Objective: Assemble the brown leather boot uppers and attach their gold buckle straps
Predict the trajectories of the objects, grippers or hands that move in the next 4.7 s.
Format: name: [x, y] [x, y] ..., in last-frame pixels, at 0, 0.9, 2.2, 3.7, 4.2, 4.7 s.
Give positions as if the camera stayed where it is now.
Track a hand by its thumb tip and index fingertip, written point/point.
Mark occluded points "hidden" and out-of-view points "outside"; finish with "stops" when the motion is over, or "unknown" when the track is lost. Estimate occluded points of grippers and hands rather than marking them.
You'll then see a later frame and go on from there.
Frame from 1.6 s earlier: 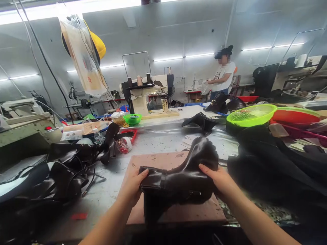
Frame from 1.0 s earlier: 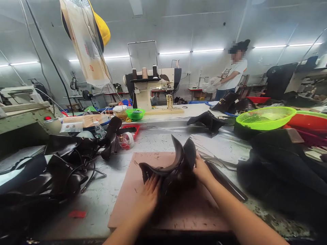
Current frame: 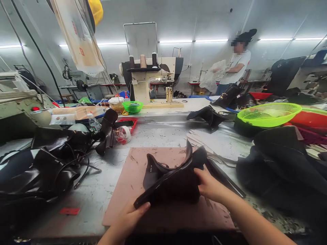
brown leather boot upper with gold buckle: [171, 182] [167, 180] [172, 177] [171, 162] [173, 162] [176, 162]
left hand: [150, 202]/[152, 196] [142, 186]/[147, 181] [145, 188]/[151, 181] [190, 176]/[188, 170] unknown
right hand: [188, 187]/[182, 180] [189, 182]/[187, 188] [194, 195]/[195, 195] [197, 181]/[194, 183] [194, 182]/[187, 174] [187, 183]/[185, 168]

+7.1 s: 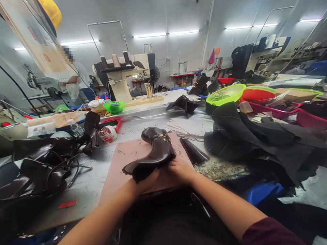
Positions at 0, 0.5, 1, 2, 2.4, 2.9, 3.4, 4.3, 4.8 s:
brown leather boot upper with gold buckle: [156, 152] [160, 153] [165, 140] [165, 148] [165, 144] [161, 150] [159, 148] [153, 152] [154, 151]
right hand: [169, 171]/[166, 172] [171, 162]/[169, 150] [175, 150]/[171, 146] [171, 157]/[170, 151] [171, 151]/[172, 152] [173, 164]/[173, 155] [172, 164]/[167, 161] [178, 161]/[177, 160] [180, 156]/[181, 157]

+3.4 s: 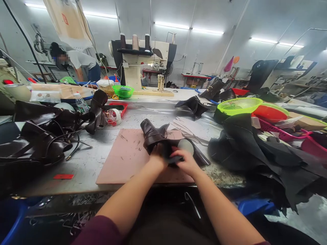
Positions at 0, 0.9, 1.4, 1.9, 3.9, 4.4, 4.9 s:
brown leather boot upper with gold buckle: [163, 141] [158, 144] [158, 143] [159, 140] [172, 151] stops
left hand: [168, 156]/[166, 147] [159, 179]/[164, 163] [176, 189]/[173, 162] [176, 159]/[176, 158] [170, 173]/[169, 171] [168, 170]/[171, 167] [166, 174]/[166, 173]
right hand: [175, 159]/[170, 156] [181, 158]/[179, 157] [183, 154]/[183, 155] [185, 156]/[180, 155] unknown

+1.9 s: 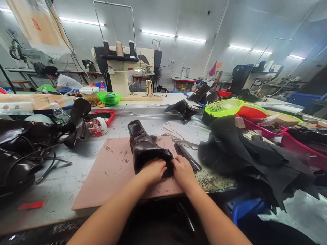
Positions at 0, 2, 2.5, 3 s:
brown leather boot upper with gold buckle: [147, 150] [162, 161] stops
left hand: [166, 170]/[166, 168] [159, 186]/[159, 184] [158, 183]/[162, 178] [156, 188]/[156, 187]

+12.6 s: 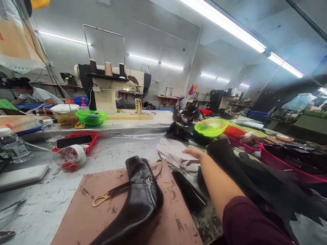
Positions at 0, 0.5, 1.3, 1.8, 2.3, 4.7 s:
brown leather boot upper with loose buckle strap: hidden hidden [132, 216] [134, 214] [146, 205] [182, 188]
white heel stiffener sheet: hidden [184, 207] [178, 235] [166, 231] [154, 227] hidden
right hand: [180, 150]/[179, 155] [183, 210]/[182, 202] [190, 230]/[185, 232] unknown

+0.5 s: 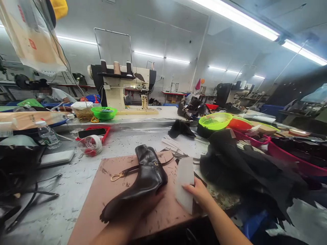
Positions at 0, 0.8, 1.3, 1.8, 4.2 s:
brown leather boot upper with loose buckle strap: hidden [142, 188] [143, 188] [152, 181] [183, 170]
white heel stiffener sheet: [184, 184] [179, 204] [169, 200] [159, 197] hidden
right hand: [183, 185]/[183, 181] [189, 200]/[184, 202] unknown

